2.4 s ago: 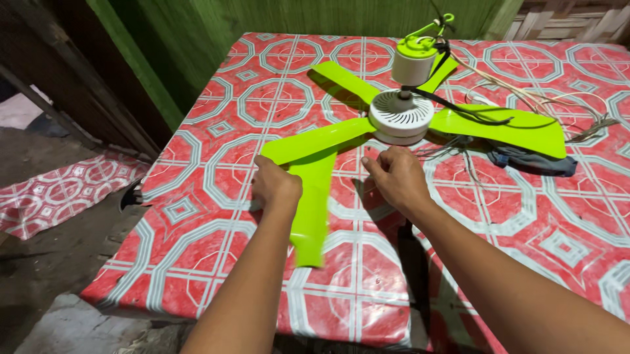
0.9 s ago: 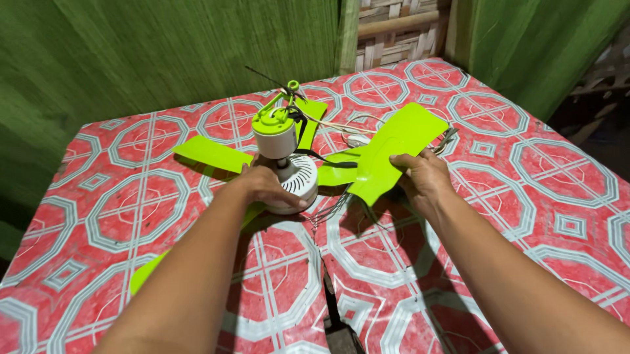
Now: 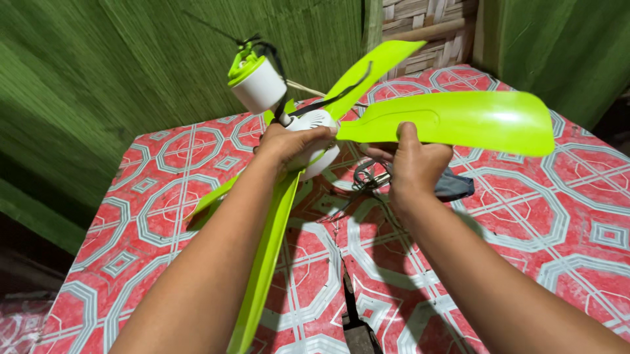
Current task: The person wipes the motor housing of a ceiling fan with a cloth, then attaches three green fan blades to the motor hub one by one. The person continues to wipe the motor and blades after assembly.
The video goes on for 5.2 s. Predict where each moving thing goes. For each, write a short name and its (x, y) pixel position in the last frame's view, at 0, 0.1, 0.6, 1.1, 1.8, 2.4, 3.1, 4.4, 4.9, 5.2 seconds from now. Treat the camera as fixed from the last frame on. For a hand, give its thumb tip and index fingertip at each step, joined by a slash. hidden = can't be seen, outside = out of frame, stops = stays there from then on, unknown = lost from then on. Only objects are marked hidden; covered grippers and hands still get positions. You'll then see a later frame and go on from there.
green and white ceiling fan: (307, 136) (306, 135) (304, 128) (302, 129) (298, 129) (273, 127) (277, 126) (210, 161) (204, 163) (215, 156)
green fan blade: (453, 121) (453, 125) (451, 120) (443, 120) (423, 109) (383, 61) (395, 72) (311, 116) (309, 116) (320, 116)
blue-gray cloth: (453, 184) (453, 184) (453, 184) (453, 184) (453, 184) (405, 149) (329, 141) (346, 160) (353, 182) (291, 200)
left hand: (329, 134)/(310, 131) (328, 131)/(308, 129) (327, 123)/(301, 124) (323, 126)/(295, 127) (320, 130)/(272, 131) (293, 110)/(260, 125) (300, 116)/(246, 130) (236, 153)/(186, 168) (231, 152)/(175, 165) (243, 150)/(191, 163)
right hand: (404, 123)/(402, 119) (403, 124)/(399, 120) (401, 120)/(393, 117) (388, 120)/(378, 118) (363, 125)/(355, 124) (406, 156)/(420, 142) (335, 155)/(339, 146) (360, 182)/(354, 163) (363, 196)/(359, 184) (307, 210)/(296, 196)

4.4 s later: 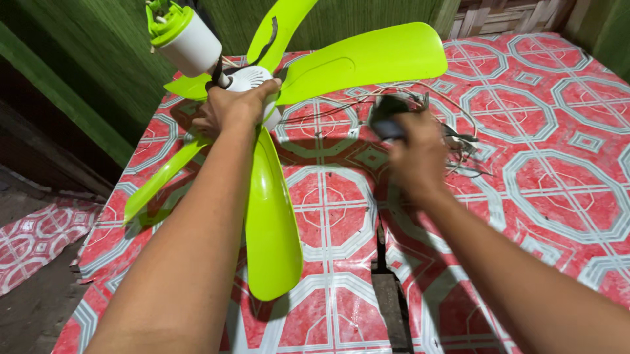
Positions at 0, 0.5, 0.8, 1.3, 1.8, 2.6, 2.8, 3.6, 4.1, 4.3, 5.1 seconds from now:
green and white ceiling fan: (251, 90) (245, 92) (257, 87) (268, 89) (279, 98) (278, 135) (280, 127) (281, 112) (297, 115) (300, 119) (313, 138)
green fan blade: (362, 61) (361, 61) (373, 62) (378, 76) (387, 104) (349, 203) (356, 191) (358, 182) (372, 192) (374, 200) (387, 223)
blue-gray cloth: (390, 117) (391, 143) (324, 145) (429, 114) (464, 158) (529, 164) (485, 130) (440, 105) (420, 138) (539, 122) (538, 149)
tangled power cord with switch and plug: (448, 133) (448, 133) (448, 133) (491, 122) (478, 121) (478, 121) (478, 121) (496, 113) (523, 100) stops
left hand: (278, 87)/(227, 95) (273, 86)/(218, 90) (285, 85)/(232, 92) (297, 90)/(246, 90) (302, 102)/(255, 100) (292, 156)/(266, 130) (295, 148)/(266, 133) (297, 133)/(276, 123) (312, 139)/(283, 117) (314, 143)/(289, 121) (326, 162)/(305, 137)
right hand: (400, 141)/(398, 119) (399, 158)/(397, 145) (337, 161)/(330, 144) (433, 137)/(440, 113) (477, 174)/(470, 155) (531, 183)/(530, 162) (491, 153)/(493, 130) (435, 119)/(439, 105) (432, 159)/(427, 142) (525, 143)/(530, 122) (537, 163)/(556, 148)

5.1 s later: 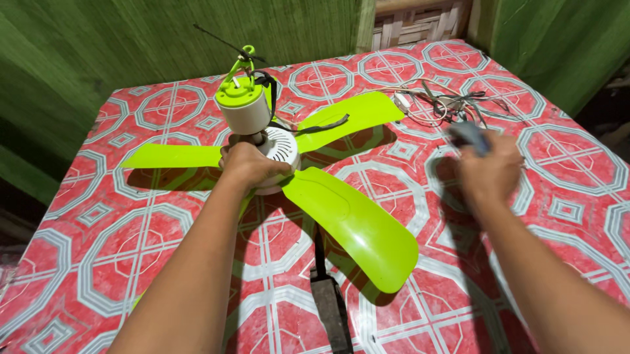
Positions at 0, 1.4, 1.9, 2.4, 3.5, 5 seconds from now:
green and white ceiling fan: (271, 152) (240, 124) (258, 122) (258, 139) (262, 160) (262, 160)
green fan blade: (354, 224) (328, 173) (344, 174) (342, 203) (339, 253) (339, 253)
blue-gray cloth: (470, 138) (302, 134) (344, 115) (420, 115) (417, 154) (377, 164)
left hand: (287, 175)/(262, 152) (259, 142)/(235, 120) (273, 142)/(250, 121) (275, 158)/(250, 139) (330, 150)/(322, 147) (369, 149)/(356, 150)
right hand: (470, 149)/(483, 135) (318, 148)/(309, 131) (355, 127)/(352, 117) (425, 129)/(432, 119) (437, 118)/(422, 126) (381, 149)/(369, 154)

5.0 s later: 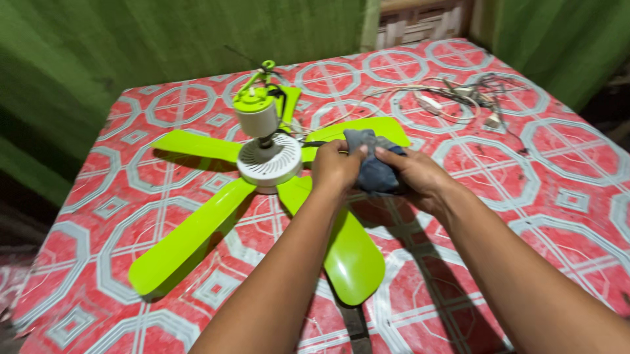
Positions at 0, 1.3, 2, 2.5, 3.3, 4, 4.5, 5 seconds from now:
green and white ceiling fan: (270, 159) (271, 157) (264, 158) (261, 165) (258, 162) (261, 152) (242, 163) (253, 156)
green fan blade: (345, 246) (325, 238) (305, 241) (310, 246) (301, 263) stops
blue-gray cloth: (374, 163) (323, 119) (316, 100) (288, 151) (317, 152) (326, 127) (298, 124) (311, 129)
left hand: (367, 148)/(355, 150) (301, 163)/(256, 149) (285, 152)/(252, 138) (263, 149)/(257, 141) (239, 148)/(233, 150) (291, 120)/(298, 130) (291, 139)/(292, 135) (272, 101)/(275, 105)
right hand: (378, 148)/(367, 153) (332, 135)/(324, 115) (319, 104)/(312, 87) (281, 152)/(274, 141) (309, 147)/(307, 143) (313, 128)/(314, 127) (280, 120)/(283, 119) (290, 124)/(296, 127)

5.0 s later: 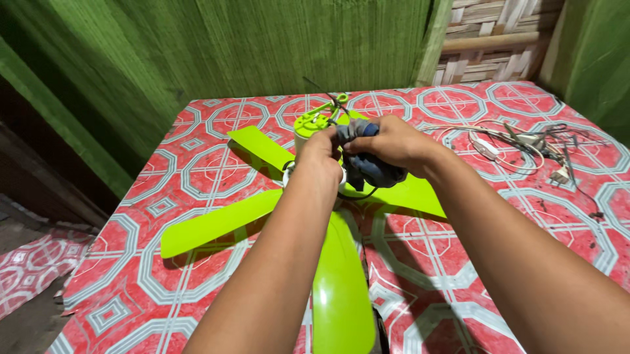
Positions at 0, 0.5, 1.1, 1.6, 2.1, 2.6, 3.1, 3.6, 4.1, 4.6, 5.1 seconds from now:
green and white ceiling fan: (307, 172) (303, 171) (304, 173) (310, 173) (292, 182) (304, 178) (298, 179) (287, 177) (304, 179) (303, 181) (315, 179)
blue-gray cloth: (369, 155) (439, 168) (495, 169) (529, 172) (428, 166) (403, 137) (356, 156) (412, 173) (420, 167) (454, 173) (471, 175)
left hand: (332, 124)/(334, 128) (328, 119)/(334, 125) (336, 115)/(345, 121) (330, 118)/(341, 125) (347, 132)/(358, 133) (354, 154)/(358, 149) (323, 140)/(331, 158) (294, 130)/(318, 130) (375, 141)/(377, 153) (305, 127)/(318, 131) (280, 128)/(287, 129)
right hand: (350, 148)/(354, 152) (421, 164)/(419, 165) (477, 168)/(475, 166) (519, 171)/(526, 163) (414, 161)/(412, 145) (398, 118)/(387, 118) (332, 156)/(331, 145) (392, 172)/(385, 163) (398, 169)/(396, 162) (437, 178)/(434, 171) (451, 170)/(451, 162)

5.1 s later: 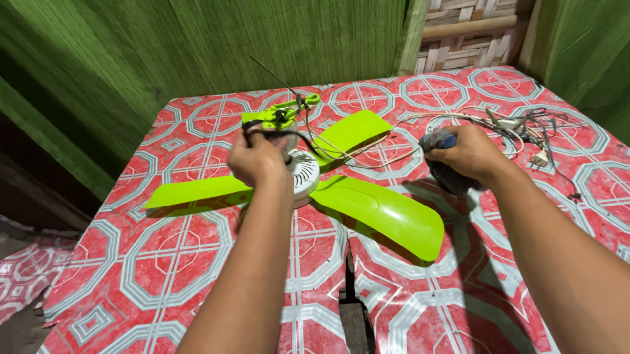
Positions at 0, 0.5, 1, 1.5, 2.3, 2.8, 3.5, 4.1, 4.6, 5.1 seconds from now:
green and white ceiling fan: (292, 173) (272, 177) (284, 171) (295, 172) (303, 178) (304, 177) (307, 176) (305, 177) (308, 173) (326, 133)
green fan blade: (248, 246) (248, 246) (248, 246) (248, 246) (323, 266) (326, 263) (336, 265) (335, 259) (336, 262) (368, 250)
blue-gray cloth: (448, 162) (397, 181) (386, 191) (389, 180) (343, 176) (360, 179) (416, 175) (382, 175) (374, 182) (408, 140)
left hand: (253, 123)/(260, 124) (312, 162)/(301, 156) (337, 152)/(336, 159) (315, 165)/(301, 168) (313, 165)/(281, 156) (314, 166)/(301, 174) (315, 168)/(298, 179) (313, 166)/(297, 176) (337, 178)/(297, 168) (354, 158)/(315, 127)
right hand: (429, 157)/(429, 150) (373, 180)/(373, 169) (374, 200)/(371, 181) (387, 184)/(374, 170) (328, 182)/(335, 164) (356, 194)/(360, 176) (415, 174)/(425, 168) (368, 181)/(365, 163) (347, 192)/(340, 177) (383, 150)/(374, 135)

